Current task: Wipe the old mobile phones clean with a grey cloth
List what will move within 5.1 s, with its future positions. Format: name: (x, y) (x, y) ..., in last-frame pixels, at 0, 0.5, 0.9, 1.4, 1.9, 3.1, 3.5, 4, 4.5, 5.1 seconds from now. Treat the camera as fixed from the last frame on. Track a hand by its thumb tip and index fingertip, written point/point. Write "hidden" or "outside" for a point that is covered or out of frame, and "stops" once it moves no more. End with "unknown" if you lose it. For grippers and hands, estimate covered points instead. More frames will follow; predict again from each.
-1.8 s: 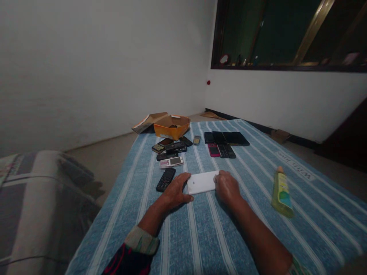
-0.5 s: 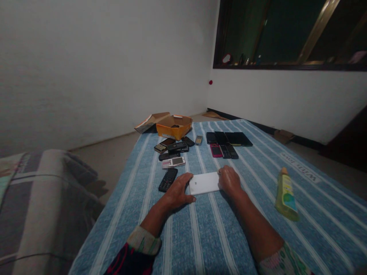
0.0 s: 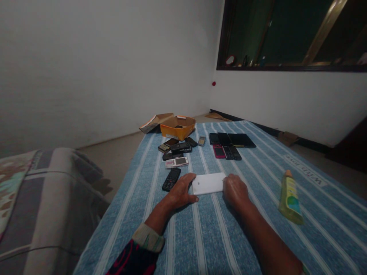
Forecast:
small grey cloth: (224, 180) (215, 183) (207, 185) (223, 183) (199, 190) (195, 185) (197, 185) (222, 182) (209, 180) (203, 169)
left hand: (195, 201)/(197, 177) (195, 198)/(197, 176) (194, 199)/(197, 176) (195, 199)/(197, 177) (195, 197)/(197, 176) (194, 196)/(197, 176) (195, 196)/(197, 176) (196, 196)/(198, 177) stops
right hand: (229, 183)/(226, 186) (208, 193)/(205, 195) (210, 192)/(206, 194) (229, 188)/(223, 190) (202, 200)/(198, 201) (196, 193)/(195, 196) (199, 193)/(197, 195) (227, 185)/(223, 188) (212, 184)/(209, 187) (206, 173)/(204, 173)

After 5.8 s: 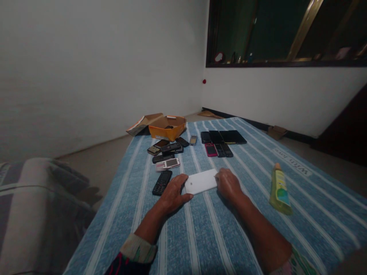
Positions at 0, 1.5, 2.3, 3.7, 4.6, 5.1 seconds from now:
small grey cloth: (217, 176) (212, 182) (216, 181) (214, 181) (215, 181) (210, 184)
left hand: (190, 196)/(190, 179) (190, 195)/(190, 178) (189, 194)/(188, 178) (186, 200)/(184, 180) stops
right hand: (220, 178)/(218, 183) (218, 187)/(212, 190) (221, 184)/(216, 188) (219, 186)/(211, 186) (220, 187)/(211, 187) (216, 189)/(206, 186)

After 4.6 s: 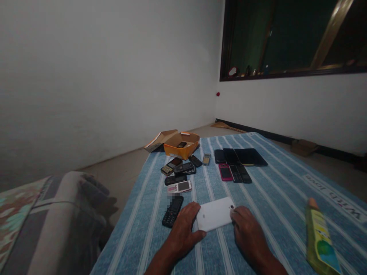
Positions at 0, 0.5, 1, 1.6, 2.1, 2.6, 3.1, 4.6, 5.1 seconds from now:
small grey cloth: (232, 212) (227, 216) (225, 215) (221, 218) (233, 210) (220, 219) (230, 214) (222, 218) (219, 221)
right hand: (239, 221)/(229, 220) (234, 224)/(223, 219) (234, 225)/(222, 220) (229, 229)/(217, 222) (238, 218)/(229, 215) (228, 231)/(216, 223) (236, 225)/(225, 219) (231, 230)/(218, 222) (226, 233)/(214, 227)

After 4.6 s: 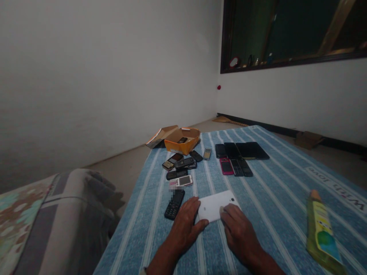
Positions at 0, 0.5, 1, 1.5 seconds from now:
small grey cloth: (222, 210) (219, 213) (225, 208) (231, 202)
right hand: (231, 221)/(218, 215) (226, 224)/(214, 218) (233, 219)/(221, 212) (237, 211)/(227, 204)

